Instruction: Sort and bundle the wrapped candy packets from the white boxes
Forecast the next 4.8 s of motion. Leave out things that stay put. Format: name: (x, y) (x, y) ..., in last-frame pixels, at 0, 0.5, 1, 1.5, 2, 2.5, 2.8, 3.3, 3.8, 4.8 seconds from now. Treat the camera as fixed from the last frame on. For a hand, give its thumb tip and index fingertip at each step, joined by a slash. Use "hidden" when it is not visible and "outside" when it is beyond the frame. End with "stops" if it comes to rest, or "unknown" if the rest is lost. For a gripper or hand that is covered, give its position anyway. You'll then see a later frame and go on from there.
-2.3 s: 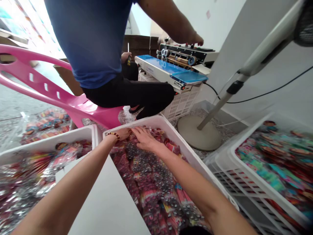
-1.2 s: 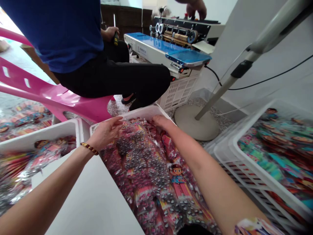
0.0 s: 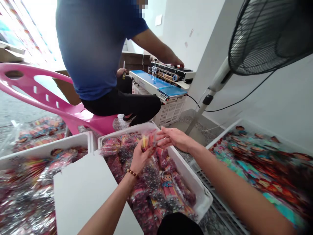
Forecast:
bunch of wrapped candy packets with cartoon girl print: (149, 141) (156, 155) (156, 155) (157, 159) (157, 158) (157, 159) (157, 159) (160, 162) (161, 162) (162, 164)
left hand: (153, 146)/(151, 139) (158, 156)/(154, 149) (154, 155)/(153, 149) (155, 157)/(151, 151) (157, 158)/(153, 150) (157, 159)/(153, 153) (158, 159)/(154, 153) (161, 162)/(158, 152) (162, 162)/(158, 153) (163, 164)/(159, 156)
right hand: (159, 131)/(158, 135) (158, 153)/(158, 149) (159, 150)/(160, 145) (160, 150)/(164, 146) (162, 151)/(163, 148) (170, 148)/(172, 144) (171, 150)/(172, 148) (172, 150)/(167, 143) (172, 152)/(170, 147) (172, 151)/(168, 148)

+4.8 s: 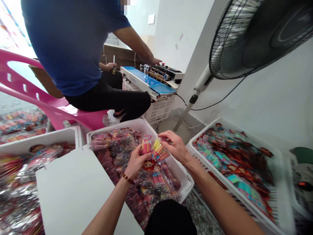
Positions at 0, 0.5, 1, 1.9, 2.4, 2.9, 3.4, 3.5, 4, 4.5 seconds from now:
bunch of wrapped candy packets with cartoon girl print: (152, 153) (151, 153) (152, 152) (151, 153) (149, 150) (147, 147) (149, 148) (149, 148) (151, 150) (149, 153)
left hand: (152, 153)/(149, 147) (152, 154)/(149, 148) (151, 152)/(148, 146) (152, 152)/(148, 148) (149, 150)/(145, 147) (146, 148)/(143, 144) (148, 149)/(144, 146) (148, 149)/(144, 146) (150, 147)/(148, 144) (150, 147)/(146, 145)
right hand: (161, 141)/(158, 139) (162, 142)/(157, 141) (164, 141)/(162, 137) (161, 146)/(159, 145) (162, 144)/(166, 136) (157, 144)/(154, 144) (156, 143)/(155, 141) (156, 144)/(155, 141) (155, 143)/(154, 142) (152, 147)/(150, 144)

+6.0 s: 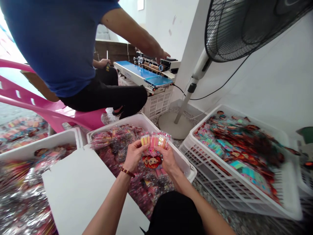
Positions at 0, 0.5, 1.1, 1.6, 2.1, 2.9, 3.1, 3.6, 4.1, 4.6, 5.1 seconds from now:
right hand: (154, 146)/(154, 141) (155, 146)/(155, 142) (156, 148)/(155, 143) (157, 148)/(156, 143) (158, 147)/(158, 142) (158, 147)/(159, 141) (159, 147)/(160, 140) (160, 147)/(161, 140) (160, 146)/(162, 140) (156, 148)/(156, 144) (155, 149)/(155, 145)

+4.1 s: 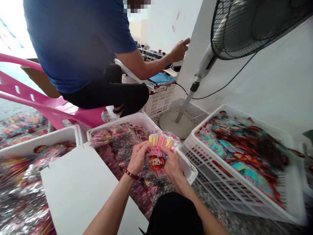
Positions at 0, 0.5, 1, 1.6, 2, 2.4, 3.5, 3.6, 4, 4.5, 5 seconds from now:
left hand: (152, 143)/(154, 145) (154, 145)/(153, 143) (154, 143)/(151, 144) (152, 143)/(150, 144) (148, 141)/(145, 147) (150, 143)/(149, 144) (153, 144)/(155, 143) (152, 143)/(153, 143) (145, 140)/(145, 140) (153, 143)/(155, 140) (158, 152)/(155, 142)
right hand: (161, 146)/(163, 140) (157, 147)/(157, 143) (156, 149)/(156, 145) (153, 152)/(154, 147) (152, 152)/(152, 148) (153, 152)/(154, 148) (154, 148)/(155, 144) (155, 147)/(155, 144) (157, 147)/(157, 142) (154, 144)/(155, 141) (157, 141)/(157, 135)

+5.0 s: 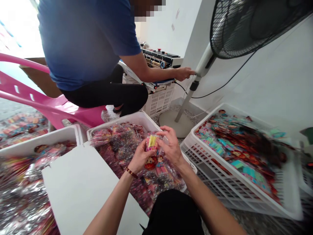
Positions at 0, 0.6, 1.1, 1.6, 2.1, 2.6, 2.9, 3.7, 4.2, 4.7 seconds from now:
bunch of wrapped candy packets with cartoon girl print: (152, 150) (151, 153) (149, 151) (149, 153) (158, 163) (155, 166) (155, 173) (134, 115) (106, 133) (105, 137)
left hand: (158, 151)/(155, 141) (157, 151)/(155, 144) (155, 150)/(151, 142) (154, 156)/(153, 144) (159, 165)/(154, 157) (151, 166)/(153, 161) (152, 172)/(157, 166) (110, 126)/(111, 126) (94, 125)/(97, 125) (111, 125)/(111, 127)
right hand: (157, 140)/(157, 134) (154, 139)/(150, 138) (160, 136)/(157, 131) (154, 147)/(151, 140) (159, 155)/(158, 154) (166, 154)/(159, 144) (162, 169)/(152, 161) (136, 117)/(137, 111) (114, 128)/(108, 126) (114, 132)/(109, 129)

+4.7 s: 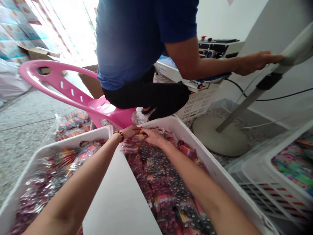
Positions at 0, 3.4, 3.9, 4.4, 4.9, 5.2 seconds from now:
bunch of wrapped candy packets with cartoon girl print: hidden hidden (174, 133) (182, 141) (176, 156) (169, 160)

